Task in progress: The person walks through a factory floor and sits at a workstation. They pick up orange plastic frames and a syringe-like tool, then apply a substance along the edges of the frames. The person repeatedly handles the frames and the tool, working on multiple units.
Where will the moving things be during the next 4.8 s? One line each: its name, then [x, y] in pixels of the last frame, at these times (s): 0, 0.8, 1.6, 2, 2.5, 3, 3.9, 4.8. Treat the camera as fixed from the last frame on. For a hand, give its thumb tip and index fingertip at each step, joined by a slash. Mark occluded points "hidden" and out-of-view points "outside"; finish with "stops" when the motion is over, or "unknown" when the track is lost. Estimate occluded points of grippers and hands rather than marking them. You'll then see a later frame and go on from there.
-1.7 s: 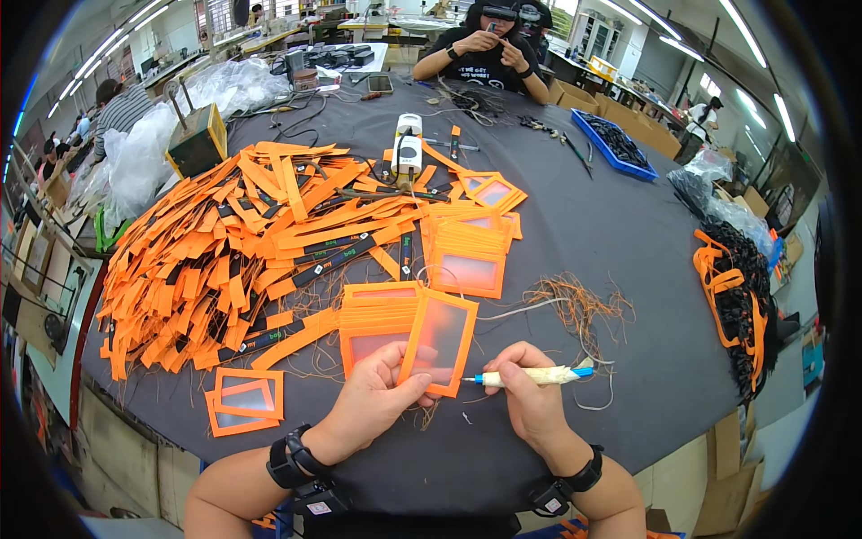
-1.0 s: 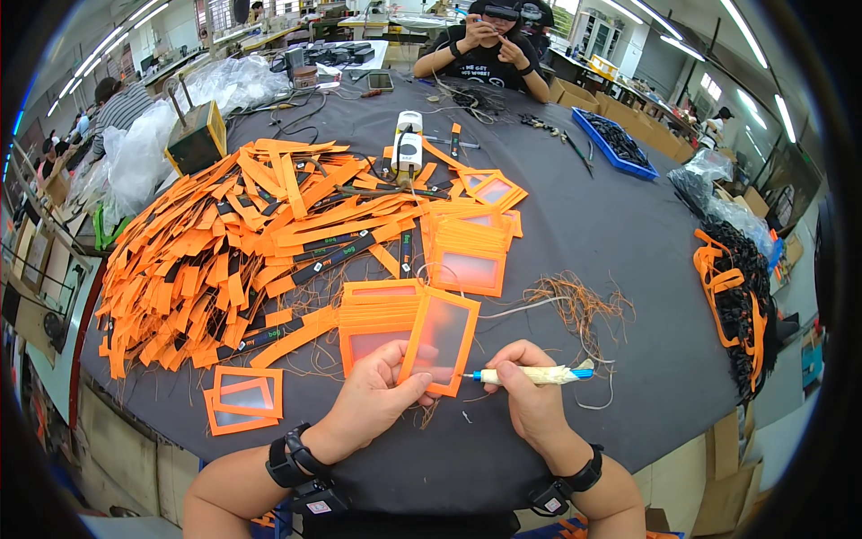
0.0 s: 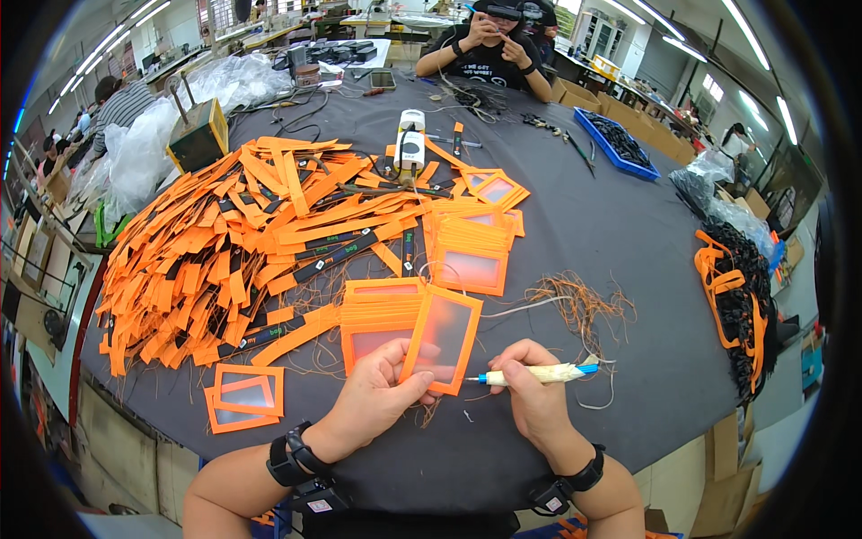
blue-tipped corded tool wrapped in tape: [539, 375] [533, 379] [600, 341] [585, 345] [588, 341] [463, 408] [575, 354] [586, 353]
orange frame with clear window: [442, 338] [438, 338] [337, 410] hidden hidden hidden hidden hidden
orange frame with clear window: [379, 346] [379, 346] [379, 346] [379, 346] [394, 344] [335, 336] [448, 395] [442, 384]
left hand: [433, 374]/[437, 350] [431, 371]/[437, 349] [292, 410]/[310, 393] [270, 418]/[279, 378] [364, 372]/[369, 324] [334, 357]/[331, 351] [428, 403]/[447, 390] [430, 386]/[456, 375]
right hand: [504, 364]/[500, 364] [497, 370]/[491, 372] [598, 315]/[587, 332] [580, 321]/[570, 333] [580, 320]/[570, 329] [435, 412]/[429, 419] [561, 335]/[538, 332] [572, 335]/[539, 323]

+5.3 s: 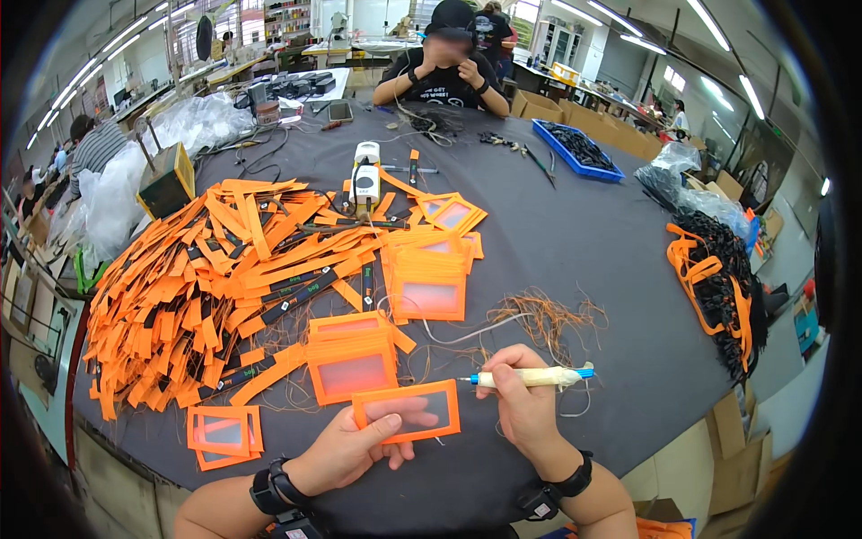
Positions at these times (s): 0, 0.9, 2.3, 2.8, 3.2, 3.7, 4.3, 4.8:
blue-tipped corded tool wrapped in tape: [533, 377] [533, 375] [484, 403] [484, 404] [485, 413] [496, 407] [502, 396] [505, 403]
orange frame with clear window: [407, 412] [407, 413] [434, 441] [434, 441] [428, 440] [434, 411] [425, 411] [431, 432]
left hand: [396, 416]/[422, 403] [396, 417]/[422, 404] [430, 445]/[437, 436] [430, 443]/[435, 438] [429, 442]/[431, 437] [407, 411]/[420, 405] [413, 420]/[427, 414] [420, 434]/[433, 429]
right hand: [496, 369]/[490, 368] [502, 364]/[494, 367] [446, 409]/[445, 394] [447, 409]/[446, 395] [446, 405]/[445, 385] [448, 399]/[461, 376] [470, 385]/[474, 358] [463, 400]/[469, 396]

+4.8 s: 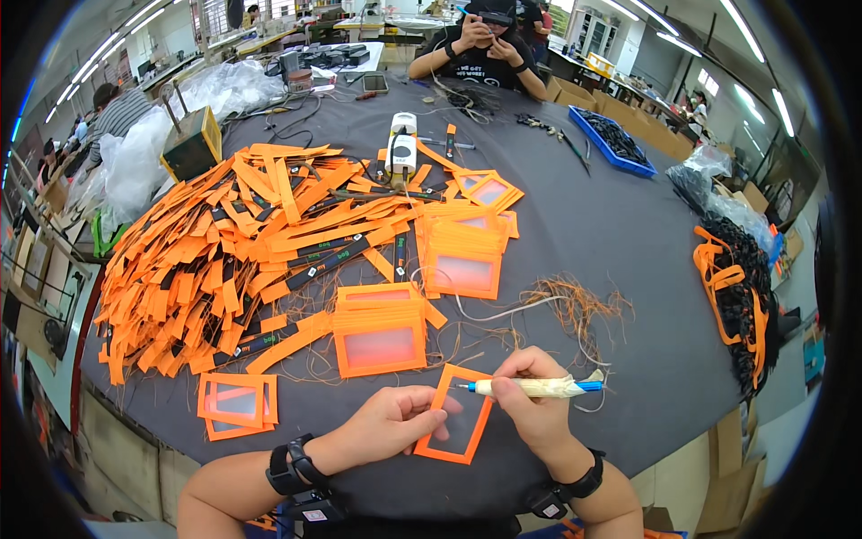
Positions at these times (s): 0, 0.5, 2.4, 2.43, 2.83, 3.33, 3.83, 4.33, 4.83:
blue-tipped corded tool wrapped in tape: [536, 388] [534, 386] [492, 414] [493, 415] [495, 416] [500, 427] [534, 400] [528, 399] [527, 398]
left hand: [444, 414]/[458, 411] [445, 414]/[460, 410] [452, 423]/[465, 407] [453, 424]/[466, 407] [449, 427]/[443, 422] [453, 432]/[466, 418] [441, 405]/[459, 393] stops
right hand: [494, 382]/[500, 378] [491, 382]/[498, 380] [460, 402]/[466, 382] [460, 402]/[468, 381] [462, 403]/[473, 382] [465, 413]/[476, 395] [495, 394]/[487, 374] [490, 392]/[488, 382] [492, 391]/[489, 381]

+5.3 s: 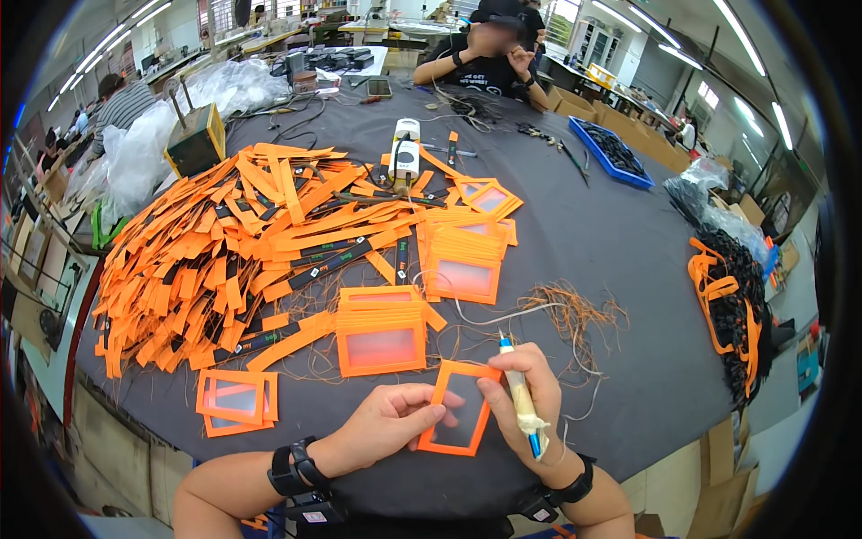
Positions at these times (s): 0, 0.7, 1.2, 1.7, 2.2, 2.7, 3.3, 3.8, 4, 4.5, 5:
blue-tipped corded tool wrapped in tape: [521, 398] [524, 403] [523, 404] [556, 371] [525, 374] [504, 396] [494, 398] [494, 397] [494, 396] [515, 377] [533, 363]
orange frame with clear window: [459, 408] [460, 417] [456, 437] [410, 428] [399, 430] [405, 429] stops
left hand: [444, 409]/[458, 400] [423, 386]/[438, 388] [447, 410]/[479, 411] [415, 423]/[414, 383] [414, 399]/[402, 386] [418, 387]/[414, 391] [418, 386]/[413, 390] [419, 385]/[413, 391] [419, 384]/[413, 390] [360, 330]/[365, 323] [367, 461]/[392, 425]
right hand: [485, 381]/[499, 364] [480, 386]/[496, 370] [473, 398]/[493, 376] [524, 354]/[509, 341] [485, 369]/[486, 369] [457, 388]/[463, 388] [448, 395]/[455, 390] [447, 395]/[455, 389] [444, 396]/[454, 390] [477, 369]/[479, 373] [509, 346]/[506, 358]

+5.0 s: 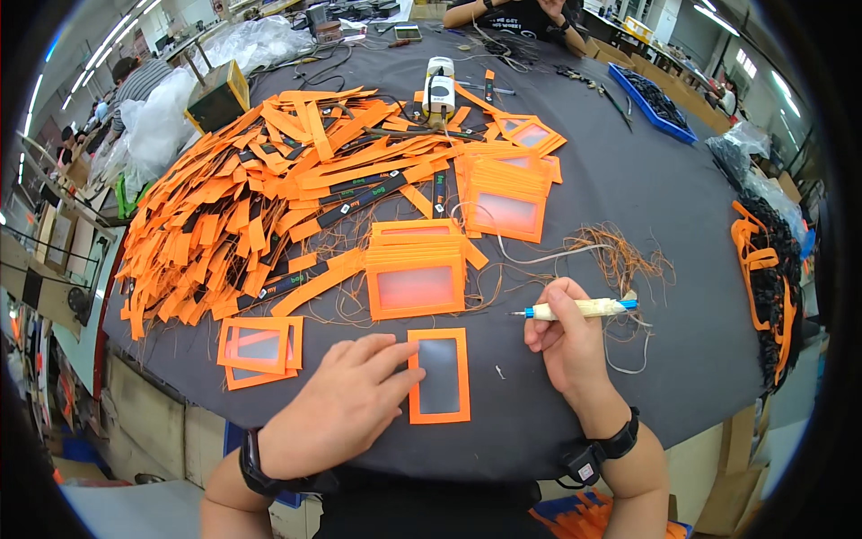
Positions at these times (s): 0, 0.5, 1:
blue-tipped corded tool wrapped in tape: [579, 309] [598, 304] [591, 303]
orange frame with clear window: [439, 376] [416, 380] hidden
left hand: [393, 415]/[422, 374] [382, 415]/[397, 399] [298, 335]/[307, 297]
right hand: [553, 288]/[550, 301] [574, 282]/[569, 298] [567, 281]/[562, 296]

